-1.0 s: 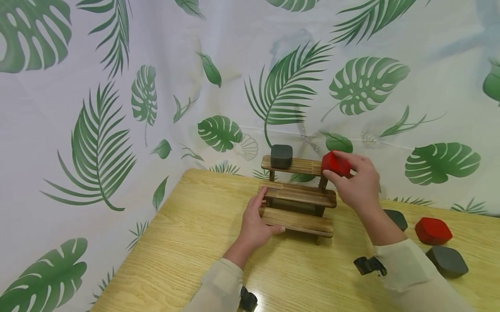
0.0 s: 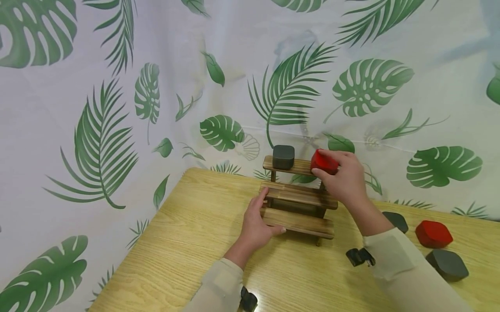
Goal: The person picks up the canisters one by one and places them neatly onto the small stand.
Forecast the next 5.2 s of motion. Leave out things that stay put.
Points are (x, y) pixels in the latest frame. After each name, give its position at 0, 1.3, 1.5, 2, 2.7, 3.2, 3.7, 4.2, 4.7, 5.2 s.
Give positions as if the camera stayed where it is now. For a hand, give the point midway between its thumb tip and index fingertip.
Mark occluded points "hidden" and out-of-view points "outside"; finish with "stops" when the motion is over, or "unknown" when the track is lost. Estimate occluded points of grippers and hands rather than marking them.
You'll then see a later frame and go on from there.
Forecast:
right hand: (319, 160) (318, 162) (321, 163) (330, 165) (335, 167) (342, 170) (346, 175) (353, 182) (364, 187) (378, 195)

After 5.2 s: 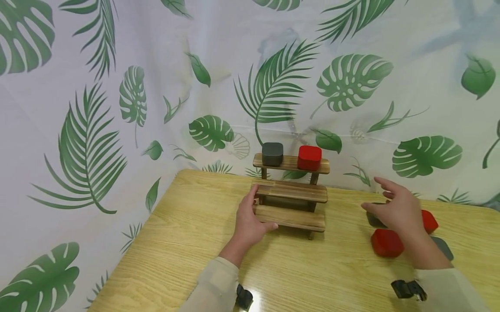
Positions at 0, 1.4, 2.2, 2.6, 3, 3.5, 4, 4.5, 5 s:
dark gray canister: (377, 216) (377, 216) (373, 210) (371, 210) (370, 209) (371, 208) (370, 207) (364, 203) (359, 203)
right hand: (366, 187) (370, 204) (370, 204) (369, 206) (368, 207) (367, 205) (365, 203) (362, 199) (358, 197)

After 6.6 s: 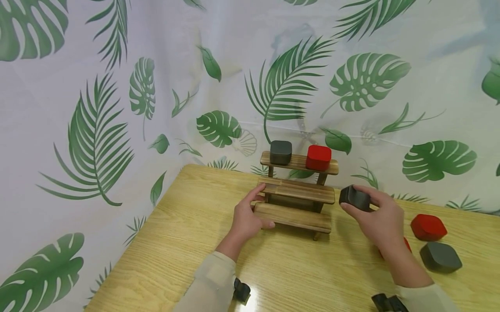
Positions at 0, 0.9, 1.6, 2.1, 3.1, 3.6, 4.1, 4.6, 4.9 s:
dark gray canister: (355, 198) (344, 195) (337, 193) (333, 192) (321, 192) (313, 191) (308, 190) (301, 189) (295, 187)
right hand: (348, 191) (338, 188) (332, 187) (327, 186) (317, 187) (310, 186) (305, 185) (298, 184) (294, 183)

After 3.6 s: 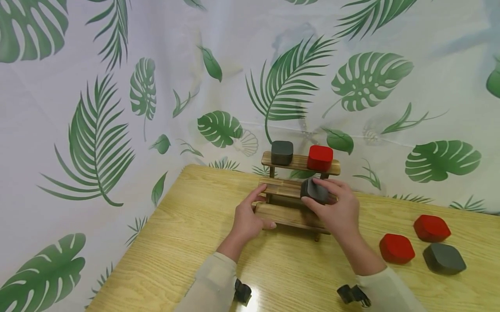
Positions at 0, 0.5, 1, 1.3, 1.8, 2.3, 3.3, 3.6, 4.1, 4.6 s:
dark gray canister: (314, 192) (309, 190) (303, 189) (296, 187) (291, 184) (286, 182) (280, 181) stops
right hand: (312, 186) (306, 186) (300, 185) (295, 184) (289, 181) (284, 179) (278, 178) (278, 178) (280, 178) (285, 181)

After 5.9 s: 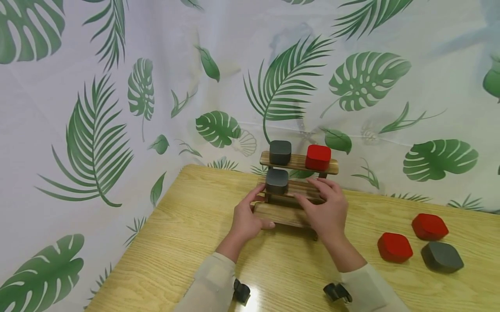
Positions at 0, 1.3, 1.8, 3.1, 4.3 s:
right hand: (305, 184) (330, 190) (346, 196) (377, 216) (380, 231)

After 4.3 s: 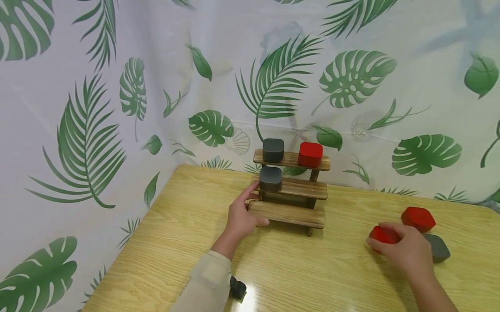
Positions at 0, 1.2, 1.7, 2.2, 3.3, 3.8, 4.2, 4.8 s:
red canister: (384, 237) (381, 231) (375, 226) (368, 219) (348, 205) (341, 202) (337, 200) (331, 195)
right hand: (371, 225) (369, 223) (362, 216) (357, 209) (341, 197) (334, 195) (330, 193) (325, 189)

